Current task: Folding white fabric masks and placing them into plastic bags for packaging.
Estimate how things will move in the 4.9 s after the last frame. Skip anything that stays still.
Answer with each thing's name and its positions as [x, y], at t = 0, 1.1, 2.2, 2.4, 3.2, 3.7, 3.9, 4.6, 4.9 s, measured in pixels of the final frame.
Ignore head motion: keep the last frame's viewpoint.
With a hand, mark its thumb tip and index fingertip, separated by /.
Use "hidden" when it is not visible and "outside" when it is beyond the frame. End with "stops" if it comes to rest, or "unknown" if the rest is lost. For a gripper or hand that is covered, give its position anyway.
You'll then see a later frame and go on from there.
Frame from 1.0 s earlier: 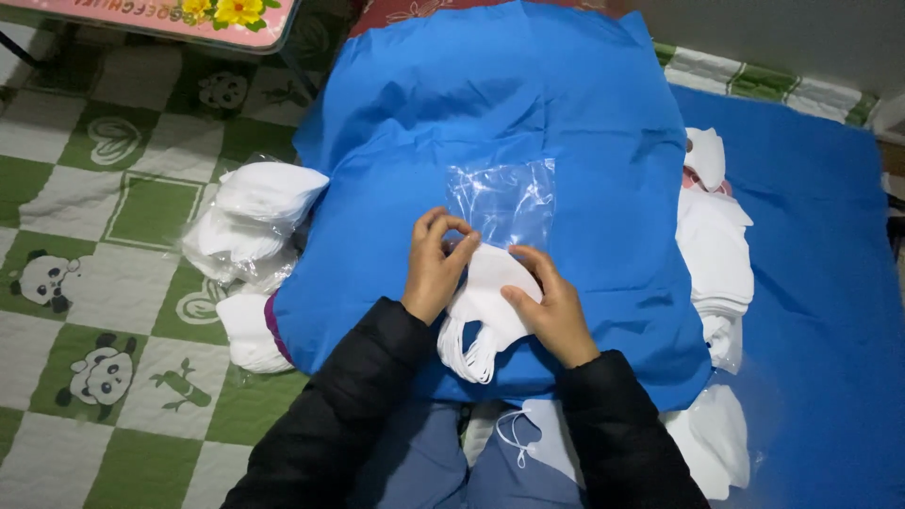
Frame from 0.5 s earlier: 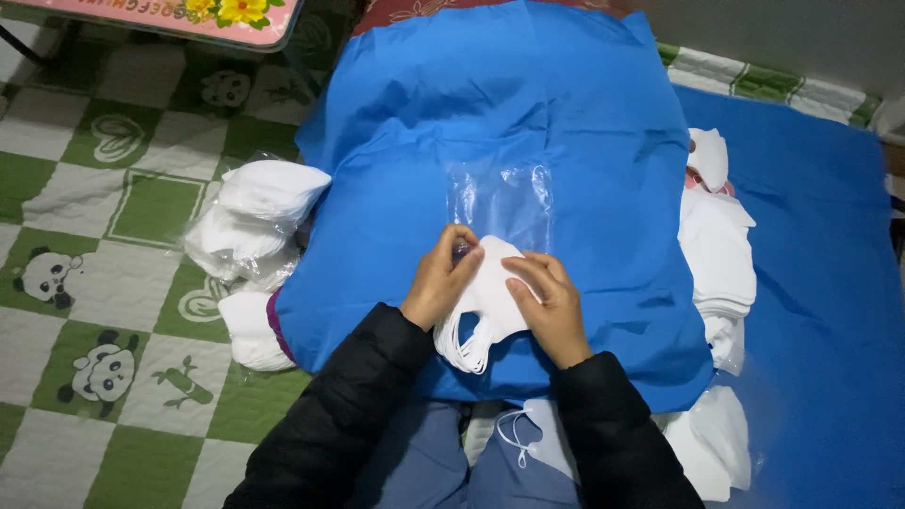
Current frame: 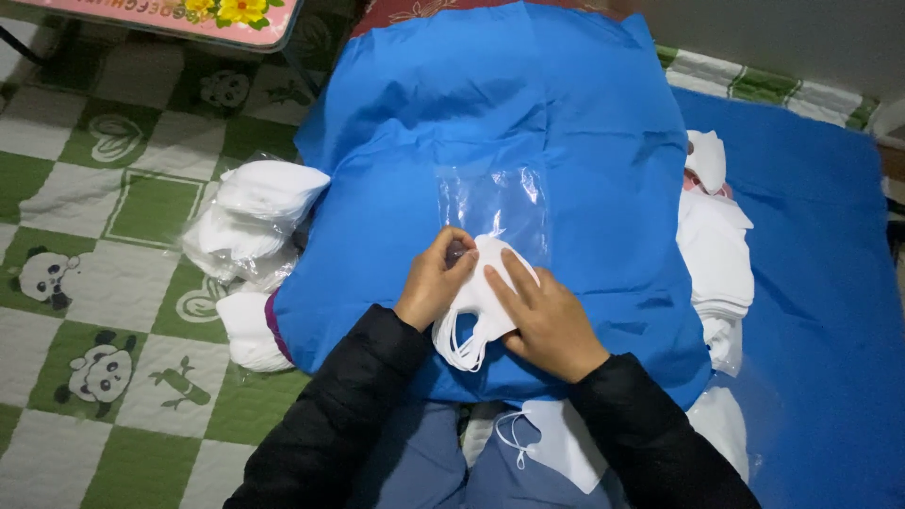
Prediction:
stack of white fabric masks: [488, 288] [494, 265] [492, 270] [492, 269] [482, 267] [478, 270] [478, 261] [488, 249] [488, 247]
clear plastic bag: [493, 221] [488, 222] [481, 232] [481, 233] [461, 247] [463, 253] [465, 261] [481, 262] [484, 265]
left hand: [476, 259]/[473, 250] [456, 268]/[460, 256] [458, 297]/[457, 278] [458, 304]/[460, 286] [464, 335]/[464, 301] [456, 333]/[451, 294] [459, 339]/[455, 299] [449, 332]/[442, 288] [464, 323]/[453, 271]
right hand: [511, 323]/[481, 269] [509, 270]/[479, 238] [502, 277]/[485, 240] [500, 281]/[479, 247] [492, 286]/[476, 241] [478, 303]/[466, 267] [471, 288]/[460, 260] [486, 294]/[487, 261] [523, 319]/[513, 294]

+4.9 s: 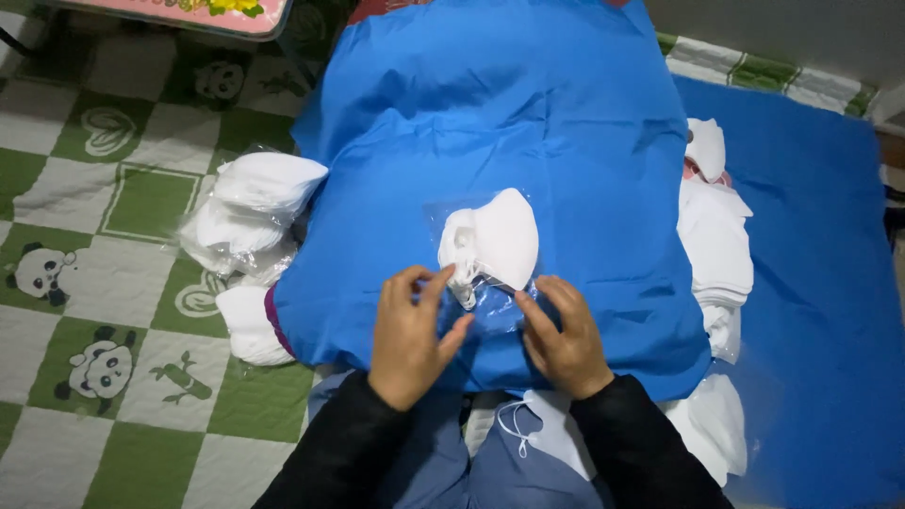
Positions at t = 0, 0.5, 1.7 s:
clear plastic bag: [486, 260] [490, 249] [478, 239]
left hand: [466, 318]/[455, 266] [452, 271]/[459, 275] [442, 277]/[440, 277]
right hand: [525, 315]/[516, 290] [516, 296]/[517, 267] [522, 273]/[519, 273]

